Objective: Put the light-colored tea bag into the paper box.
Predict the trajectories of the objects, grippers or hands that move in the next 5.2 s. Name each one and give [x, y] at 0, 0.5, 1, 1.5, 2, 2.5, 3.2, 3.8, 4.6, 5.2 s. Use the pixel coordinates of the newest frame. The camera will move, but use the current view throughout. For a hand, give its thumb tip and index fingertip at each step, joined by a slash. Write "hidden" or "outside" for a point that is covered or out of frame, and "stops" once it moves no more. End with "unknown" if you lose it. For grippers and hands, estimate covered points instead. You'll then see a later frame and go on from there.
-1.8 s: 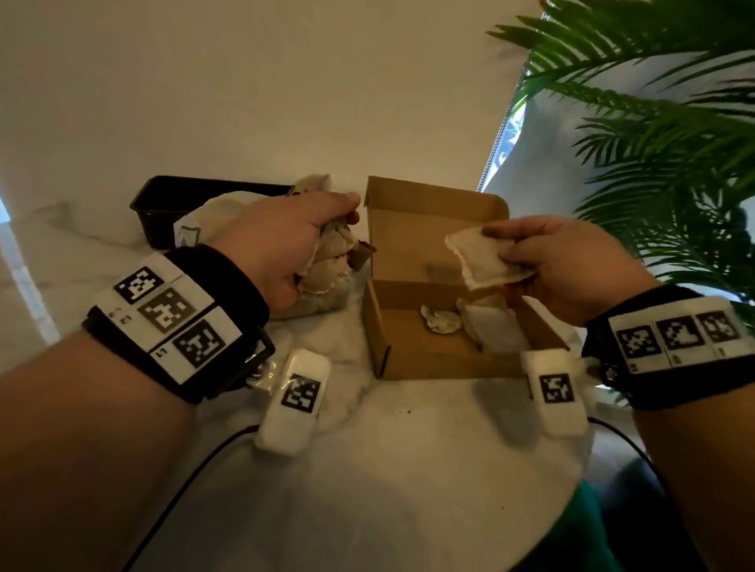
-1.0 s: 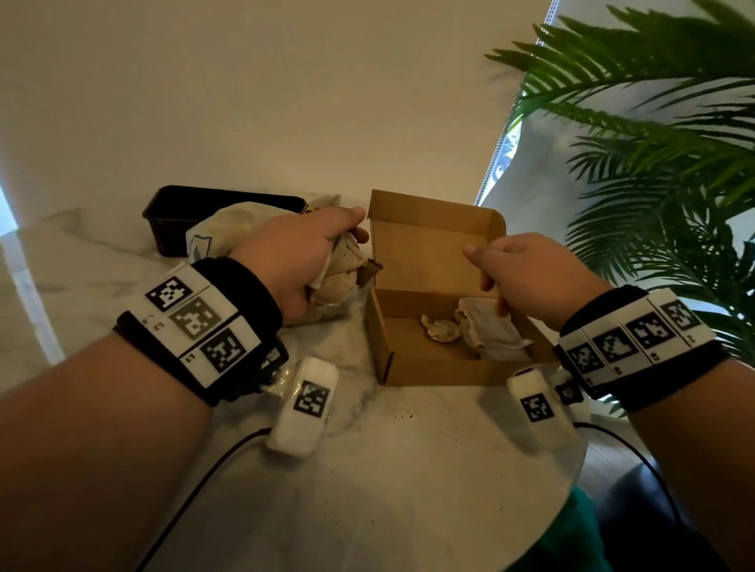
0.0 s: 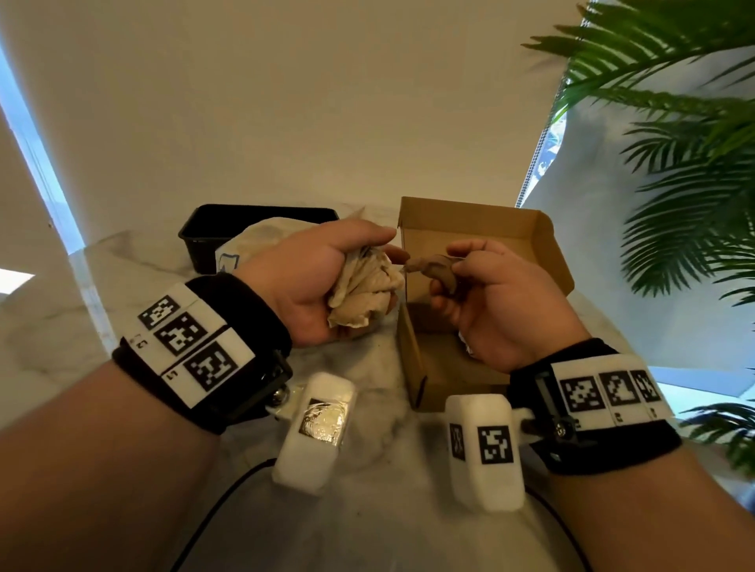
bunch of crumpled beige tea bags: [362, 287] [360, 275] [350, 245] [335, 237] [351, 253] [382, 279] [360, 262] [361, 258] [370, 271] [368, 266]
dark brown tea bag: [438, 271] [470, 245] [501, 238] [463, 291] [468, 283] [493, 265] [489, 267] [452, 244] [457, 243] [415, 276]
left hand: [396, 234]/[410, 260] [390, 232]/[416, 243] [370, 197]/[379, 216] [345, 198]/[367, 213] [369, 214]/[382, 232] [418, 262]/[421, 272] [368, 239]/[379, 234] [391, 229]/[395, 246] [410, 263]/[406, 272] [404, 246]/[396, 259]
right hand: [454, 264]/[446, 245] [480, 233]/[479, 222] [515, 230]/[516, 215] [457, 272]/[419, 254] [463, 244]/[442, 240] [504, 223]/[489, 223] [499, 226]/[482, 223] [460, 216]/[432, 193] [462, 223]/[459, 197] [417, 251]/[410, 237]

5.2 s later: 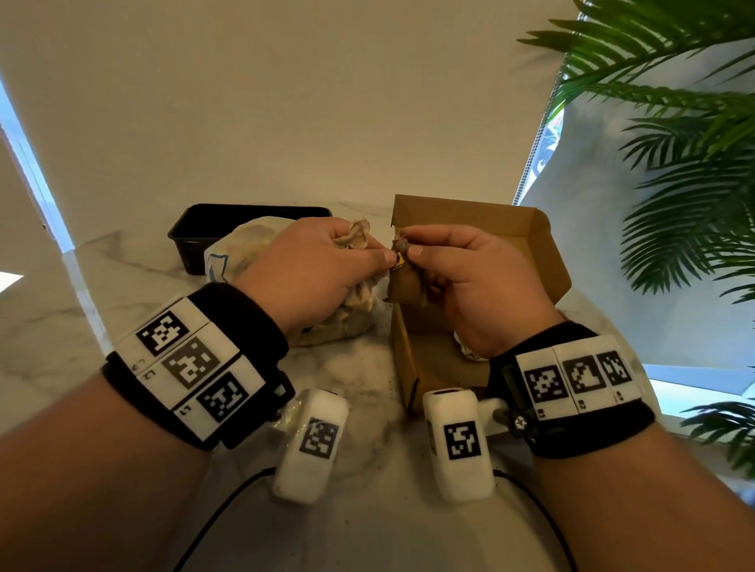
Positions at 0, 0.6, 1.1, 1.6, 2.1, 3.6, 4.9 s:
bunch of crumpled beige tea bags: [359, 265] [392, 305] [394, 325] [393, 323] [357, 271] [355, 279] [370, 305]
dark brown tea bag: [405, 276] [442, 259] [420, 320] [419, 314] [415, 327] stops
off-white tea bag: hidden hidden hidden hidden [391, 257] [412, 252] [546, 352]
left hand: [395, 245]/[387, 258] [425, 321]/[394, 320] [425, 340]/[391, 341] [425, 338]/[391, 341] [378, 215]/[399, 240] [379, 233]/[394, 243] [406, 257]/[401, 279]
right hand: [409, 250]/[402, 236] [436, 238]/[425, 232] [417, 300]/[406, 295] [419, 301]/[417, 293] [418, 209]/[417, 221] [423, 251]/[425, 214] [545, 330]/[515, 341]

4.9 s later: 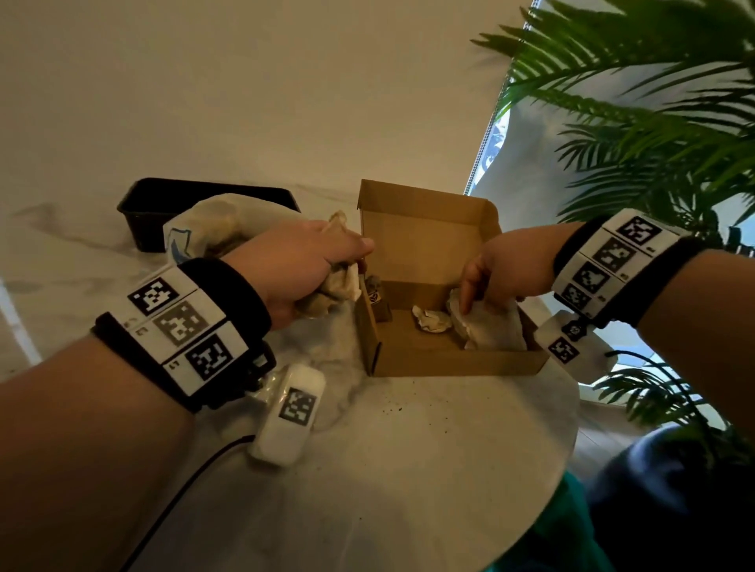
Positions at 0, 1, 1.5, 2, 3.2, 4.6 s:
beige square tea bag: hidden [341, 251] [369, 232] [403, 228] [478, 315] [478, 315]
crumpled beige tea bag: hidden [331, 294] [334, 286] [328, 280] [348, 267] [526, 311]
left hand: [371, 236]/[365, 257] [343, 178]/[385, 253] [352, 199]/[370, 218] [336, 188]/[364, 224] [351, 206]/[373, 209] [403, 325]/[411, 312]
right hand: [488, 305]/[464, 314] [349, 231]/[354, 250] [392, 201]/[386, 208] [430, 243]/[433, 186] [394, 245]/[401, 264] [543, 290]/[516, 287]

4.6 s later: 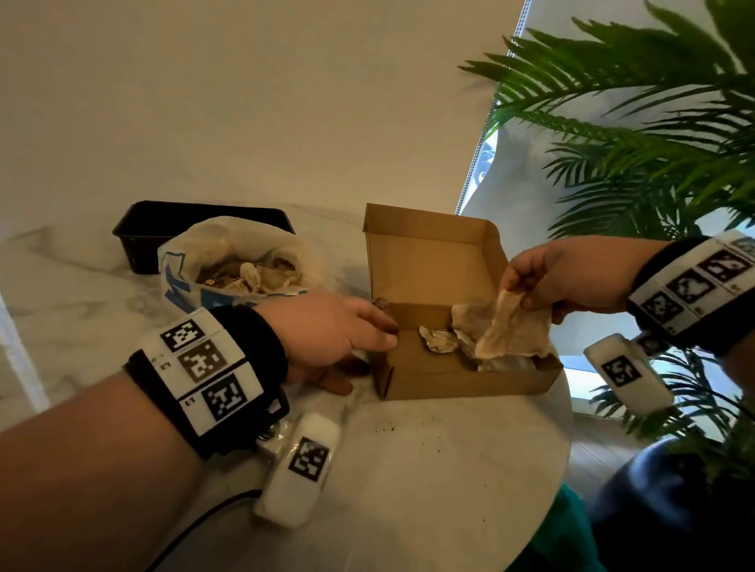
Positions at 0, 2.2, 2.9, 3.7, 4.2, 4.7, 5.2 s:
crumpled beige tea bag: [514, 328] hidden [441, 316] hidden hidden hidden hidden
stack of cream and dark tea bags: hidden hidden [295, 207] [421, 195] [372, 246] [346, 300] [350, 296]
left hand: [395, 343]/[403, 331] [289, 367]/[273, 372] [277, 318]/[303, 323] [412, 291]/[409, 251] [333, 261]/[361, 255] [378, 246]/[391, 276] [355, 256]/[369, 268]
right hand: [532, 306]/[506, 303] [258, 304]/[262, 297] [302, 195]/[299, 181] [452, 182]/[421, 171] [394, 229]/[376, 222] [354, 271]/[334, 261] [339, 274]/[356, 257]

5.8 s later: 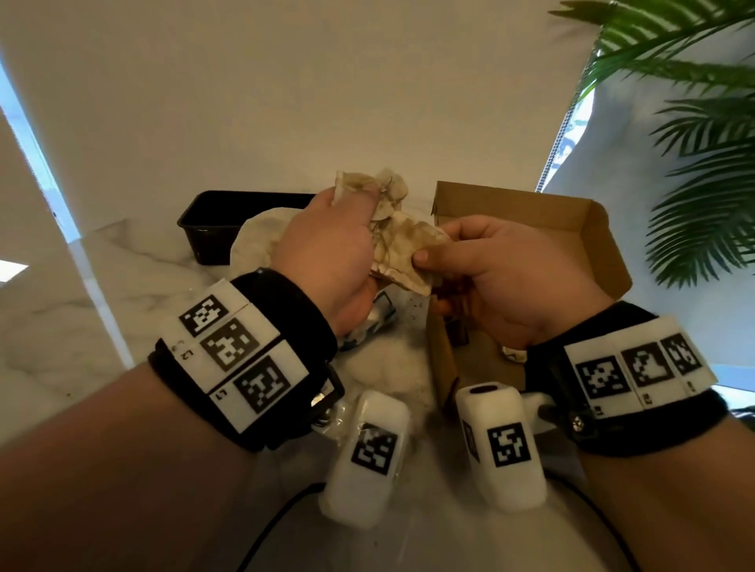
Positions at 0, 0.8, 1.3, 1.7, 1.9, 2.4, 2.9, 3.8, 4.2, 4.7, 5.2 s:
stack of cream and dark tea bags: [392, 230] [421, 255] [417, 228] [417, 232] [418, 236] [410, 235] [409, 234] [403, 233] [415, 232] [420, 236] [456, 279]
flat cream tea bag: hidden hidden hidden hidden [438, 220] [435, 221] [437, 226] [470, 212] [522, 331] [519, 361] [516, 357]
left hand: [370, 184]/[386, 187] [427, 213]/[458, 231] [415, 201]/[434, 197] [410, 202]/[432, 204] [416, 200]/[441, 203] [403, 198]/[429, 204] [405, 204]/[428, 204] [398, 210]/[412, 210] [398, 209]/[414, 208] [406, 213]/[422, 212] [448, 260]/[460, 262]
right hand: [412, 260]/[419, 248] [433, 245]/[433, 233] [445, 229]/[455, 216] [455, 204]/[464, 186] [437, 226]/[443, 201] [450, 225]/[455, 206] [435, 229]/[440, 211] [487, 211]/[498, 189] [535, 323]/[525, 304] [512, 304]/[498, 305] [501, 322]/[503, 331]

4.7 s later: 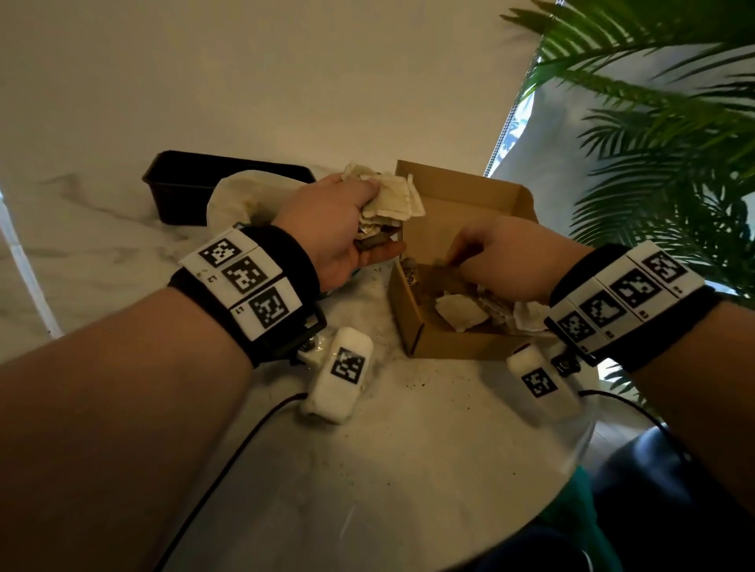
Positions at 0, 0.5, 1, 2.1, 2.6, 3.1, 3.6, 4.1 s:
stack of cream and dark tea bags: [385, 204] [413, 242] [407, 241] [383, 214] [407, 236] stops
flat cream tea bag: hidden hidden hidden [425, 215] [469, 257] [457, 307] [447, 309] [466, 309]
left hand: [374, 182]/[387, 183] [407, 225]/[417, 228] [401, 222]/[411, 223] [396, 199]/[400, 196] [402, 219]/[407, 217] [406, 227]/[411, 225] stops
right hand: [457, 264]/[446, 267] [447, 280]/[449, 289] [452, 275]/[435, 277] [440, 221]/[439, 220] [481, 242]/[476, 228] [470, 296]/[464, 294] [446, 282]/[447, 298] [449, 257]/[451, 270]

